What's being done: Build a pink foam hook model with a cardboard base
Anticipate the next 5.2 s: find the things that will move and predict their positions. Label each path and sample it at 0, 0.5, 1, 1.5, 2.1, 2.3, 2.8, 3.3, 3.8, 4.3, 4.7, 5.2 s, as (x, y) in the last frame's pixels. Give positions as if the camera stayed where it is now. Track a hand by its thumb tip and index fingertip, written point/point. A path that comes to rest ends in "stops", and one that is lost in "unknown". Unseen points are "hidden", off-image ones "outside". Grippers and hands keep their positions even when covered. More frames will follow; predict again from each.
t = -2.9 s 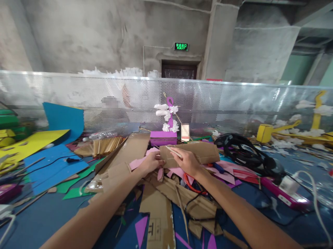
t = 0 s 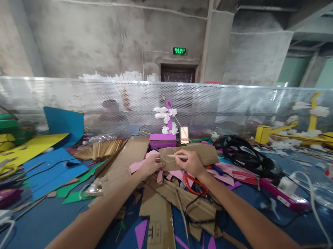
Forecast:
thin white marking pencil: (177, 156) (181, 151) (173, 158) (176, 155) (184, 153) (185, 152) (177, 153) (174, 155) (173, 154) (174, 155) (171, 159) (171, 160)
right hand: (176, 160)/(174, 159) (180, 153)/(177, 151) (171, 161)/(166, 158) (176, 158)/(172, 157) (183, 154)/(181, 155) (185, 154)/(183, 155) (178, 156)/(173, 152) (173, 158)/(167, 152) (173, 159)/(166, 153) (173, 158)/(168, 152) (172, 162)/(166, 159) (171, 163)/(165, 160)

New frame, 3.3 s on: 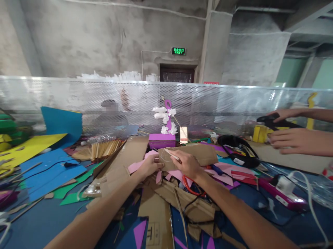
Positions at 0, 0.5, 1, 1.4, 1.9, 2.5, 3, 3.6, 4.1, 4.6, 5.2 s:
brown cardboard strip with drawn outlines: (189, 153) (189, 153) (189, 153) (189, 153) (189, 153) (187, 155) (188, 152) (188, 152) (167, 139) (162, 133) (163, 136)
thin white marking pencil: (173, 155) (172, 155) (173, 156) (170, 159) (170, 160) (179, 152) (177, 157) (177, 154) (188, 141) hidden hidden
scissors with red and yellow handles: (189, 181) (189, 181) (189, 181) (189, 181) (189, 181) (189, 181) (189, 181) (189, 181) (189, 181) (189, 181) (196, 172)
left hand: (166, 166)/(167, 160) (167, 166)/(166, 161) (166, 166)/(167, 161) (166, 166)/(165, 162) (166, 166)/(164, 162) (165, 167)/(166, 161) (165, 166)/(166, 161) (165, 166)/(165, 161) (154, 152)/(153, 146) (149, 148)/(146, 145) (151, 149)/(149, 145)
right hand: (172, 158)/(166, 152) (172, 159)/(165, 153) (173, 158)/(167, 153) (171, 163)/(165, 159) (170, 163)/(164, 160) (180, 154)/(176, 153) (177, 159)/(174, 159) (178, 157)/(174, 155) (190, 149)/(183, 143) (183, 161)/(182, 153) (191, 181)/(187, 170)

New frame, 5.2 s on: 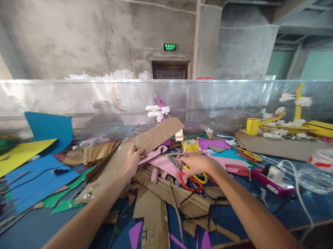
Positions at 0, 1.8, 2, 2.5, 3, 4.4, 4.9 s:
brown cardboard strip with drawn outlines: (157, 136) (162, 141) (143, 138) (134, 134) (135, 133) (138, 133) (137, 131)
scissors with red and yellow handles: (184, 172) (178, 146) (172, 153) (165, 162) stops
left hand: (144, 150)/(142, 146) (162, 155)/(160, 155) (148, 147)/(146, 146) (144, 145)/(141, 142) (144, 145)/(142, 141) (146, 146)/(145, 143) (147, 145)/(145, 142)
right hand: (186, 179)/(182, 169) (174, 145)/(177, 143) (172, 150)/(176, 154) (166, 161)/(175, 165) (165, 162)/(174, 165) (163, 161)/(174, 167) (163, 159)/(170, 167)

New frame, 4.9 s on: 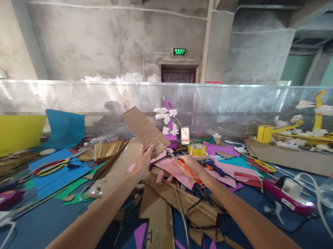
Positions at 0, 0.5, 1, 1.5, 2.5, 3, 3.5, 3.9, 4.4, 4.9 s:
brown cardboard strip with drawn outlines: (146, 131) (150, 132) (152, 132) (154, 135) (159, 138) (157, 146) (131, 138) (137, 141) (141, 140) (141, 140)
scissors with red and yellow handles: (180, 162) (180, 162) (181, 161) (181, 162) (183, 158) (187, 158) (190, 158) (178, 161) (175, 160) (174, 161)
left hand: (155, 145)/(152, 142) (158, 146)/(156, 143) (161, 147)/(160, 145) (163, 149)/(161, 146) (164, 150)/(164, 148) (158, 146)/(158, 151) (141, 138)/(141, 141) (151, 140)/(150, 142) (156, 140)/(156, 144) (157, 141)/(158, 144)
right hand: (170, 160)/(176, 169) (171, 157)/(176, 168) (172, 156)/(177, 166) (172, 157)/(175, 167) (176, 155)/(179, 165) unknown

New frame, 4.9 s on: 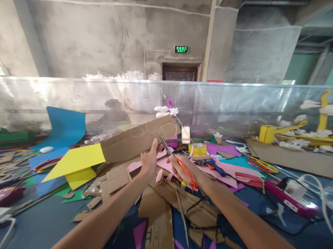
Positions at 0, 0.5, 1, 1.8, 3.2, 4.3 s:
brown cardboard strip with drawn outlines: (140, 138) (142, 139) (144, 140) (148, 141) (143, 137) (171, 144)
scissors with red and yellow handles: (174, 160) (174, 160) (174, 161) (174, 159) (191, 162) (189, 131)
left hand: (157, 139)/(158, 143) (157, 140)/(157, 144) (160, 142)/(158, 145) (163, 143)/(162, 147) (154, 141)/(152, 145) (167, 141)/(168, 141)
right hand: (167, 157)/(170, 167) (168, 157)/(171, 169) (167, 155)/(169, 168) (169, 153)/(169, 168) (185, 160)/(188, 164) (184, 134)/(185, 135)

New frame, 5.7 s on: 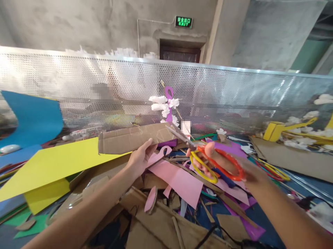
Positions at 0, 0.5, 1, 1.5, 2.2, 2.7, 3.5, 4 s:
brown cardboard strip with drawn outlines: (138, 138) (142, 141) (147, 143) (148, 142) (146, 142) (147, 142) (134, 140) (146, 153)
scissors with red and yellow handles: (197, 150) (183, 165) (183, 165) (182, 167) (182, 166) (182, 166) (182, 170) (208, 148)
left hand: (153, 140)/(151, 140) (158, 140)/(160, 145) (164, 145)/(165, 148) (163, 144)/(164, 147) (164, 144)/(166, 147) (165, 145)/(165, 149) (157, 140)/(157, 143) (147, 149)/(137, 163)
right hand: (201, 147)/(194, 160) (177, 159)/(175, 170) (177, 158)/(173, 170) (173, 165)/(175, 174) (175, 165)/(178, 176) (175, 164)/(174, 174) (176, 166)/(176, 176) (198, 149)/(201, 151)

